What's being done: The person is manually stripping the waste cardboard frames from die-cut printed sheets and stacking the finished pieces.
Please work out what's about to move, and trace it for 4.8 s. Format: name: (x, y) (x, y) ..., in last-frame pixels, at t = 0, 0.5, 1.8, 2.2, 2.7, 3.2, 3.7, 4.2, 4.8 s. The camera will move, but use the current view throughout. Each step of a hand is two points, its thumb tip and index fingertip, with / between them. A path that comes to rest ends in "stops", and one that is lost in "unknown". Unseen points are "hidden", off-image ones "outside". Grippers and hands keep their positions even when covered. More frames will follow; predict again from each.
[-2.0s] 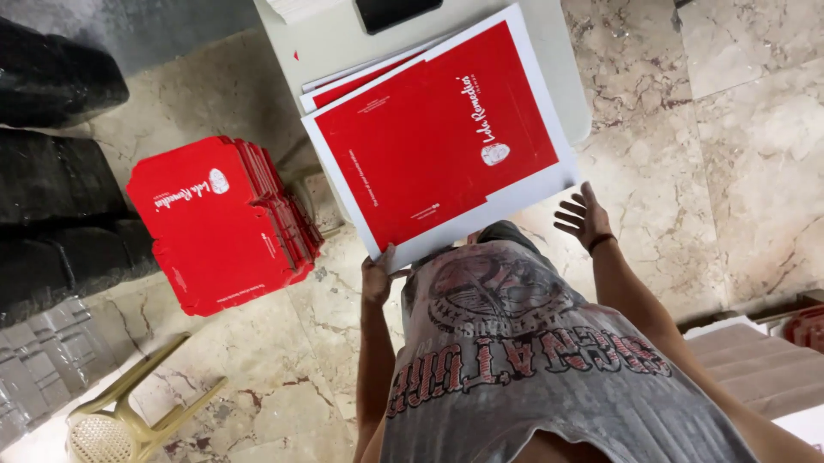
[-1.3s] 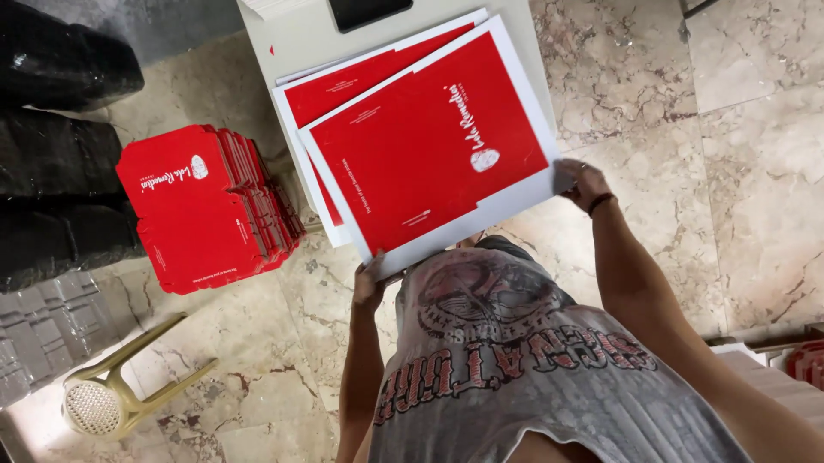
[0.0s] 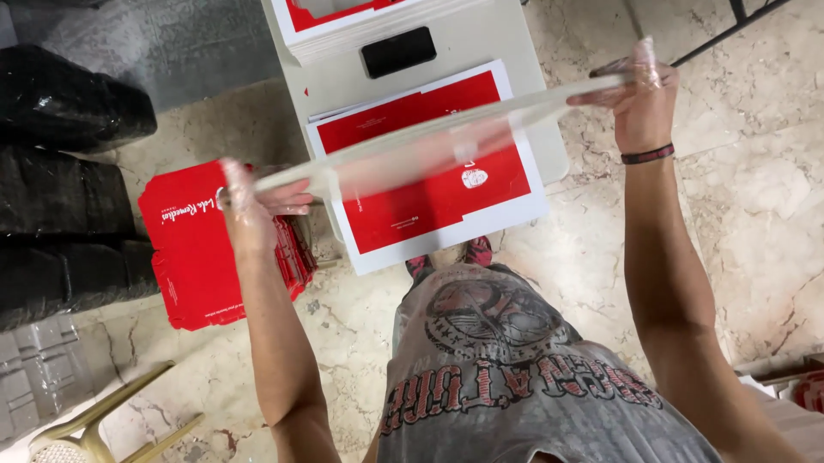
bunch of red die-cut printed sheets with white borders: (429, 144) (430, 187) (426, 185) (422, 184) (426, 183) (427, 179) (433, 178) (429, 182) (428, 191)
left hand: (227, 163)/(256, 182) (359, 282)/(347, 271) (498, 209)/(494, 150) (477, 188)/(490, 133) (477, 184)/(487, 139) (465, 183)/(462, 132) (463, 182)/(461, 130) (451, 188)/(468, 152) (464, 241)/(482, 190)
right hand: (636, 45)/(609, 70) (540, 227)/(544, 219) (529, 178)/(525, 189) (496, 125)/(506, 139) (501, 72)/(501, 88) (463, 115)/(469, 112) (461, 118)/(471, 102) (587, 223)/(572, 233) (499, 209)/(511, 219)

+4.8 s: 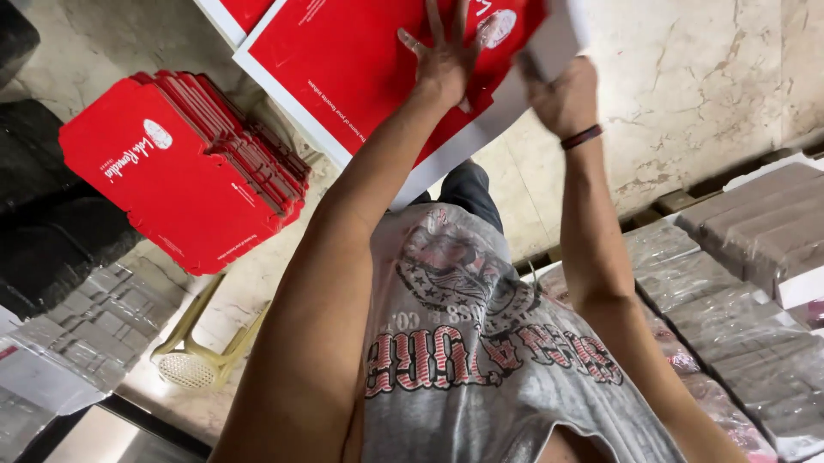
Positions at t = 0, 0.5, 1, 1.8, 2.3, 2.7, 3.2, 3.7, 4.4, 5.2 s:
bunch of red die-cut printed sheets with white borders: (409, 51) (417, 36) (430, 41) (429, 36) (435, 24) (438, 20) (428, 59) (434, 65) (451, 36) (410, 82)
left hand: (472, 109)/(486, 23) (473, 98)/(487, 22) (457, 114)/(482, 24) (466, 87)/(497, 13) (469, 91)/(492, 8) (467, 87)/(493, 4) (447, 94)/(455, 34) (435, 128)/(426, 44) (381, 49)/outside (463, 163)/(467, 156)
right hand: (517, 60)/(535, 71) (510, 137)/(521, 136) (479, 110)/(473, 105) (488, 80)/(503, 117) (486, 87)/(496, 117) (476, 90)/(485, 99) (507, 112)/(505, 117) (489, 150)/(479, 143) (498, 150)/(487, 140) unknown

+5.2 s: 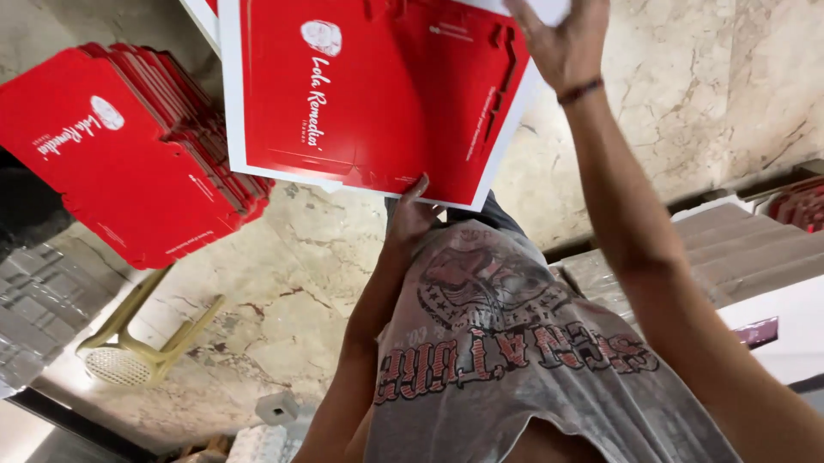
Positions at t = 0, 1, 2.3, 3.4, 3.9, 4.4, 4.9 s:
bunch of red die-cut printed sheets with white borders: (380, 90) (374, 41) (389, 41) (395, 41) (408, 55) (409, 67) (416, 75)
left hand: (427, 177)/(431, 170) (513, 104)/(500, 3) (494, 81)/(510, 4) (520, 80)/outside (473, 80)/(482, 16) (434, 113)/(437, 40) (414, 96)/(445, 27)

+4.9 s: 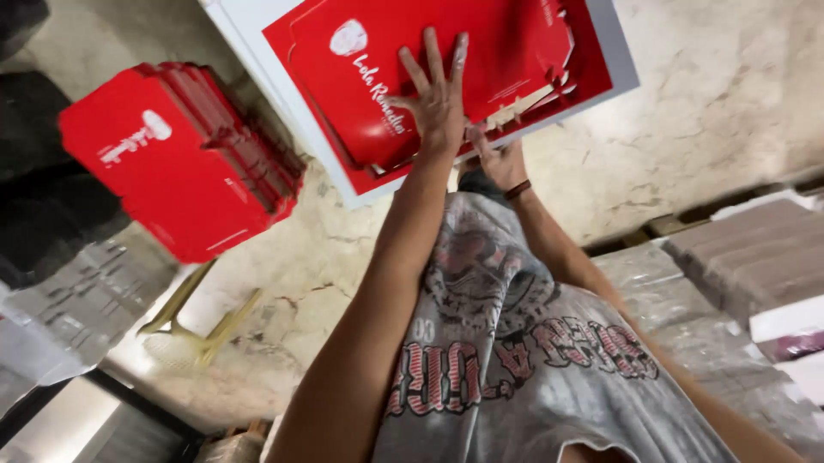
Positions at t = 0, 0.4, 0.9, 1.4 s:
bunch of red die-cut printed sheets with white borders: (433, 72) (419, 29) (402, 17) (413, 22)
left hand: (431, 93)/(461, 23) (428, 96)/(404, 39) (349, 121)/(297, 118) (339, 113)/(294, 114)
right hand: (481, 114)/(487, 120) (475, 112)/(476, 125) outside outside

